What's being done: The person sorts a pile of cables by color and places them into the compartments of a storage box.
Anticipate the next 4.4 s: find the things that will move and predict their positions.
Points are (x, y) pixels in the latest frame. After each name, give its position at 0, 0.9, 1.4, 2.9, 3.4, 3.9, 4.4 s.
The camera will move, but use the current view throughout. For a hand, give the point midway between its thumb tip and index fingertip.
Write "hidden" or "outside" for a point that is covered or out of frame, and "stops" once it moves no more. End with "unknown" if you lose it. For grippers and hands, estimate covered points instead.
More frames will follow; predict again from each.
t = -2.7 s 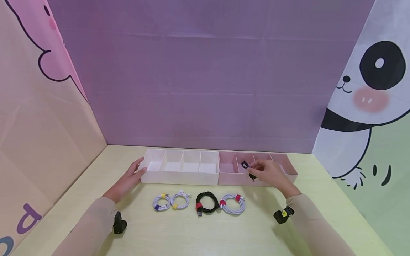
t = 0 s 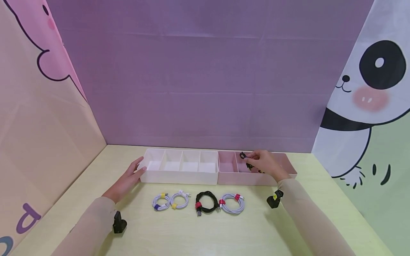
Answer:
small black cable with purple tie: (246, 160) (241, 168) stops
right hand: (239, 160) (241, 159) (238, 161) (222, 171) (214, 177) (205, 185) (200, 189)

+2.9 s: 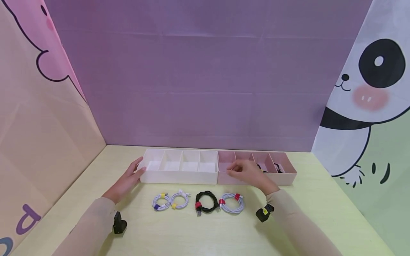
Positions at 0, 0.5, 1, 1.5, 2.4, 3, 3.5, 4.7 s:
black coiled cable with red tie: (206, 202) (206, 202) (206, 202) (206, 202) (207, 204) (204, 201) (204, 199) (209, 190)
right hand: (221, 171) (214, 177) (204, 184) (200, 189) (202, 194) (202, 190) (203, 188) (208, 180)

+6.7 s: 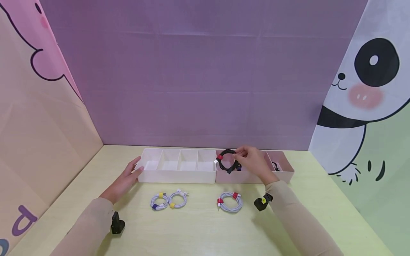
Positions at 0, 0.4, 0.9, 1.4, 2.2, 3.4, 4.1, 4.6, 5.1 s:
right hand: (228, 155) (230, 152) (231, 151) (230, 152) (227, 156) (225, 169) (224, 179) (223, 188) (223, 196)

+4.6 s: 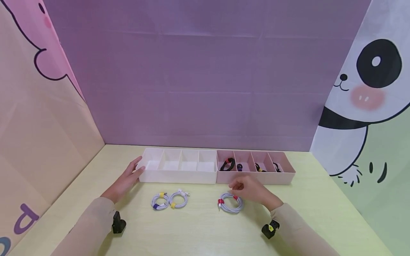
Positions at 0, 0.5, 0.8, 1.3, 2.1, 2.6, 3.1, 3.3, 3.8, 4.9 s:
white coiled cable with red ties: (231, 203) (231, 203) (232, 204) (232, 206) (229, 199) (226, 191) (223, 184) (222, 180) (220, 171) (213, 162)
right hand: (224, 189) (224, 196) (225, 196) (226, 198) (225, 191) (223, 184) (221, 177) (220, 173) (219, 166) (212, 157)

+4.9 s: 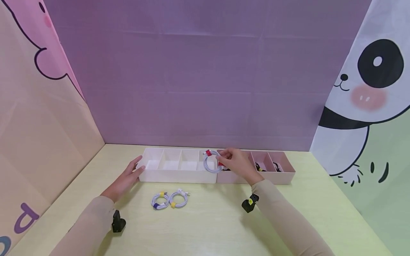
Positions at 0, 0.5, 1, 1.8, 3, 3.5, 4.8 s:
right hand: (212, 157) (211, 155) (209, 154) (209, 153) (205, 156) (201, 159) (186, 175)

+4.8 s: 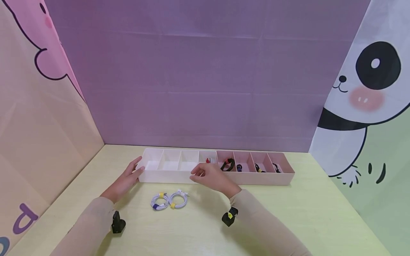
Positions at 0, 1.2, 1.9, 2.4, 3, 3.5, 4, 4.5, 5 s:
white coiled cable with yellow tie: (179, 200) (179, 200) (178, 200) (178, 201) (177, 201) (177, 198) (177, 193) (177, 189) (178, 185)
right hand: (186, 175) (177, 190) (175, 192) (177, 194) (177, 195) (177, 191) (178, 187) (178, 183) (178, 178)

